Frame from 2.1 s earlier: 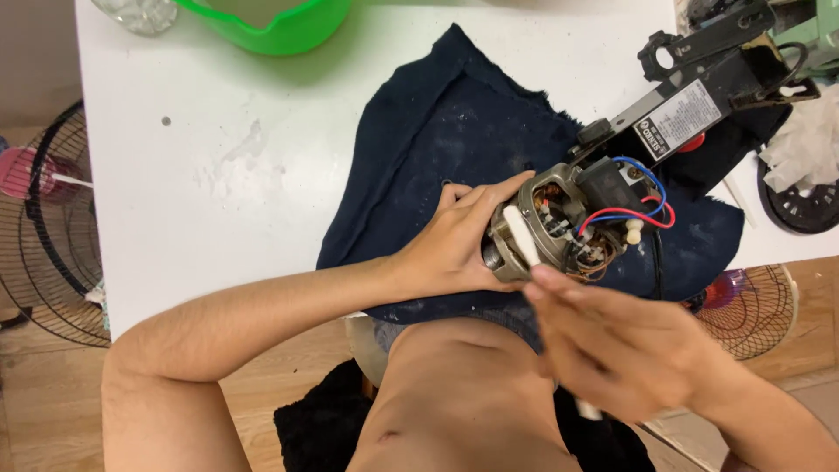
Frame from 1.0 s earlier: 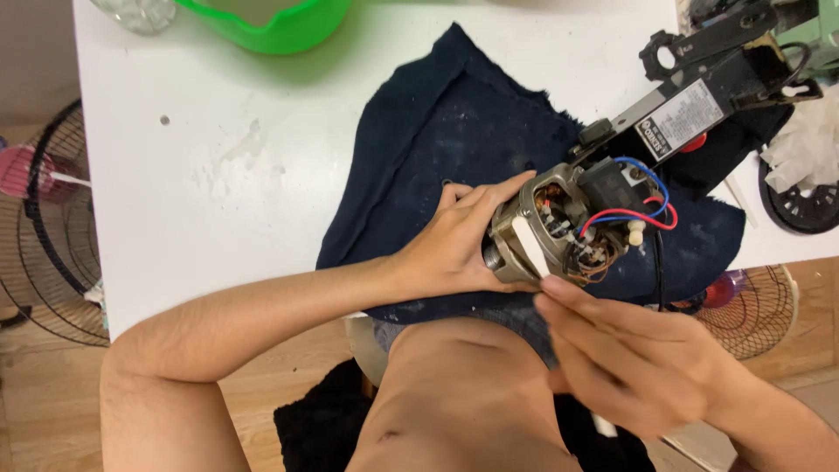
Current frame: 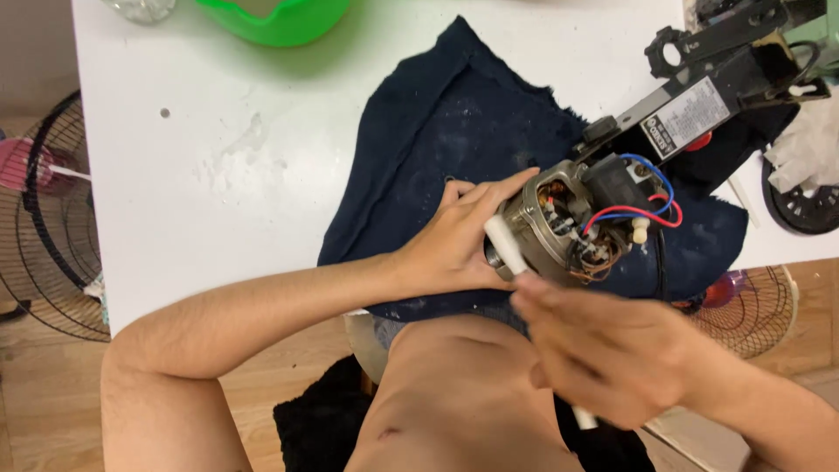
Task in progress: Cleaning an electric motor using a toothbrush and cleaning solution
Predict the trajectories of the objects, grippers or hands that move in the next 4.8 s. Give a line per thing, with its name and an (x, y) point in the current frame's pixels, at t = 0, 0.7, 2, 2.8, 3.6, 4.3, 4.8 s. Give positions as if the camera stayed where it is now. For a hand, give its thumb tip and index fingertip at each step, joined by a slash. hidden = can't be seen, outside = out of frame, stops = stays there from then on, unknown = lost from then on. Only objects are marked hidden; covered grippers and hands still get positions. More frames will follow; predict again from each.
white toothbrush: (519, 267) (552, 267) (523, 271) (524, 282) (525, 281) (549, 278) (554, 288)
right hand: (543, 386)/(549, 339) (547, 396)/(553, 346) (520, 380)/(544, 332) (526, 383)/(544, 345) (525, 385)/(541, 341) (540, 386)/(553, 337) (544, 392)/(553, 344)

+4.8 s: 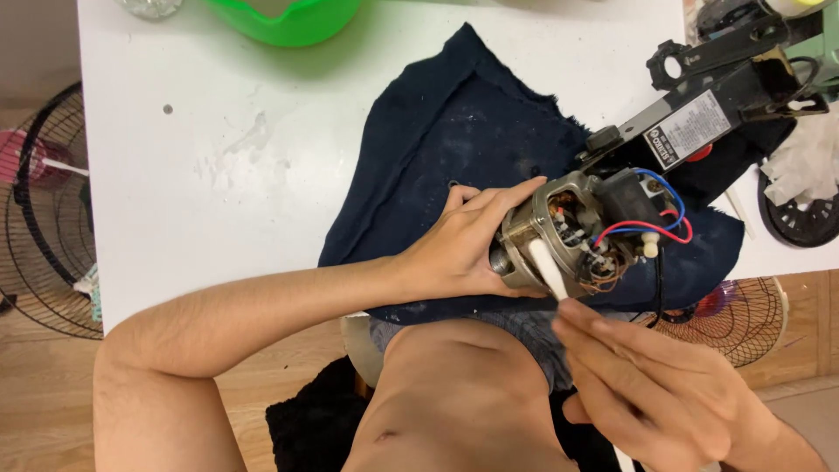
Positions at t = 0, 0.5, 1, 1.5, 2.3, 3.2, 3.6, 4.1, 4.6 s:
white toothbrush: (561, 295) (541, 294) (536, 291) (561, 297) (578, 336) (566, 312) (568, 307) (576, 314) (592, 329)
right hand: (550, 399)/(559, 351) (537, 393)/(545, 341) (532, 395)/(548, 343) (552, 403)/(564, 352) (575, 432)/(602, 397) (562, 415)/(588, 376) (568, 409)/(594, 369) (584, 411)/(597, 371) (594, 425)/(611, 385)

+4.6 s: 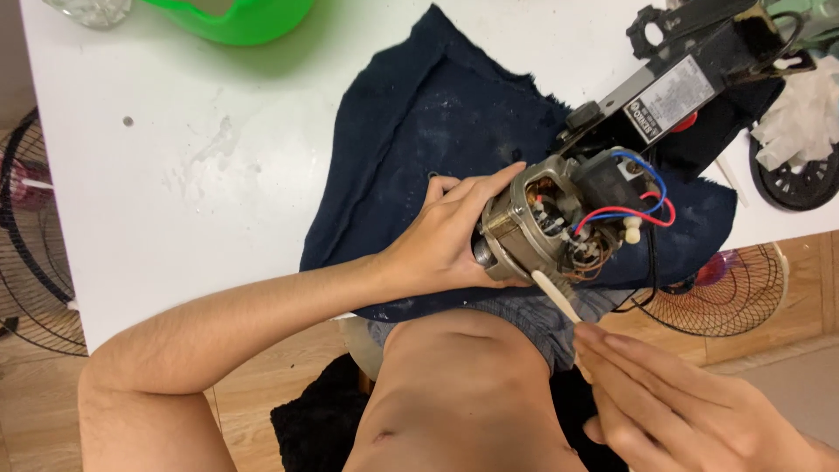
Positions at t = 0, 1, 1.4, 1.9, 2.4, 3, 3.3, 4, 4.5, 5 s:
white toothbrush: (575, 319) (547, 289) (563, 312) (550, 312) (567, 325) (586, 334) (601, 323) (545, 297) (546, 283) (509, 284)
right hand: (581, 418)/(598, 375) (559, 394)/(570, 359) (560, 411)/(570, 366) (558, 407)/(570, 371) (574, 413)/(581, 373) (587, 427)/(600, 387) (585, 416)/(602, 378) (545, 384)/(544, 343) (543, 387)/(541, 347) (526, 378)/(525, 332)

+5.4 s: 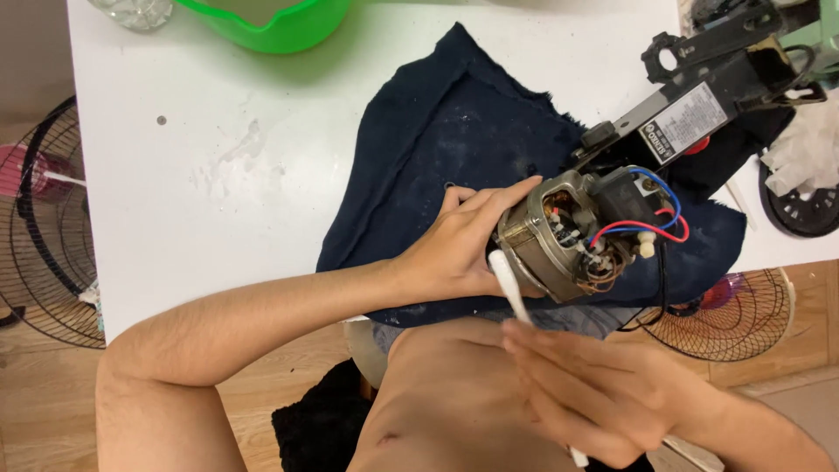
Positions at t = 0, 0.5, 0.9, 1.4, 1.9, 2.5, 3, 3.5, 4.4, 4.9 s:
white toothbrush: (522, 316) (585, 276) (597, 298) (684, 200) outside outside outside (434, 78) (583, 332) (535, 289)
right hand: (526, 405)/(539, 388) (606, 362)/(595, 312) (617, 373)/(610, 326) (809, 154)/(717, 186) outside outside outside outside (622, 382)/(611, 369) (539, 360)/(536, 354)

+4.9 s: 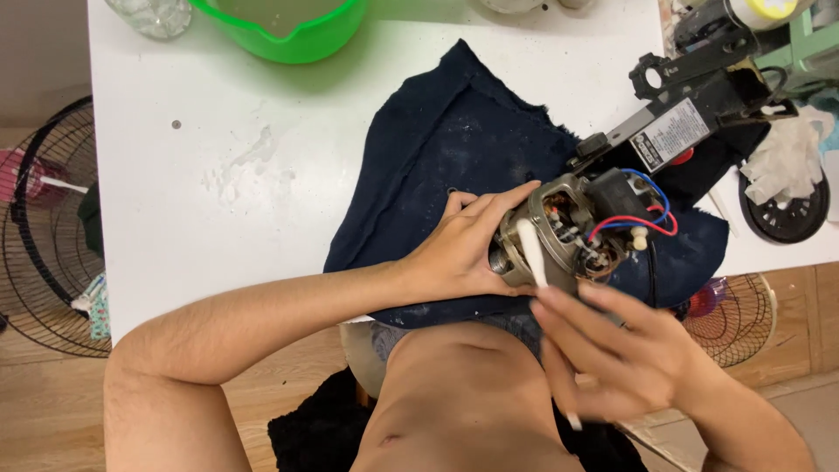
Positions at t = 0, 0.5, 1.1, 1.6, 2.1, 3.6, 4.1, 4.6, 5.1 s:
white toothbrush: (541, 282) (519, 260) (556, 307) (524, 264) (569, 316) (561, 313) (532, 275) (573, 314) (539, 280)
right hand: (546, 349)/(542, 345) (534, 333)/(530, 320) (569, 388)/(552, 356) (560, 347)/(536, 321) (567, 384)/(566, 364) (558, 395)/(573, 369) (549, 365)/(551, 341) (562, 393)/(577, 365) (545, 366)/(553, 340)

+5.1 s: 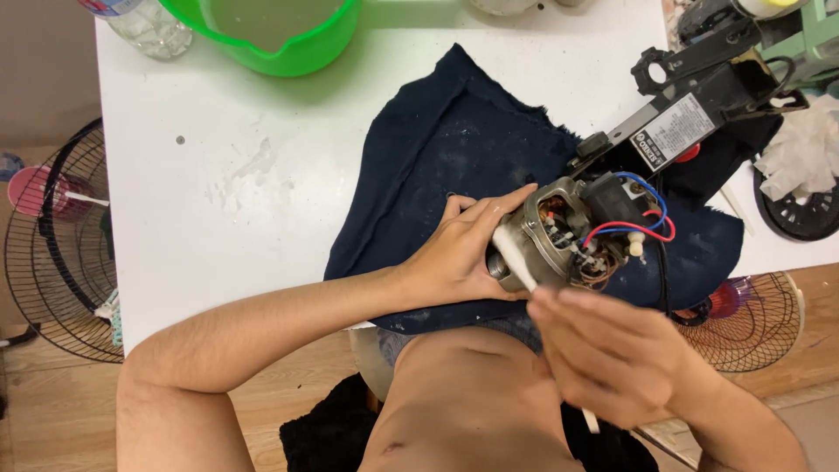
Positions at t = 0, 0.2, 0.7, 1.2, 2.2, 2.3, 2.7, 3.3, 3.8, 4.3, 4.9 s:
white toothbrush: (532, 286) (557, 300) (535, 298) (554, 294) (554, 300) (529, 305) (506, 299) (531, 286) (554, 293) (540, 295) (556, 295)
right hand: (538, 374)/(547, 347) (547, 377)/(564, 358) (533, 384)/(549, 357) (533, 381)/(552, 361) (530, 390)/(554, 375) (532, 392)/(557, 377) (514, 387)/(529, 366) (535, 362)/(538, 335) (558, 378)/(544, 337) (551, 370)/(548, 339) (550, 377)/(548, 343)

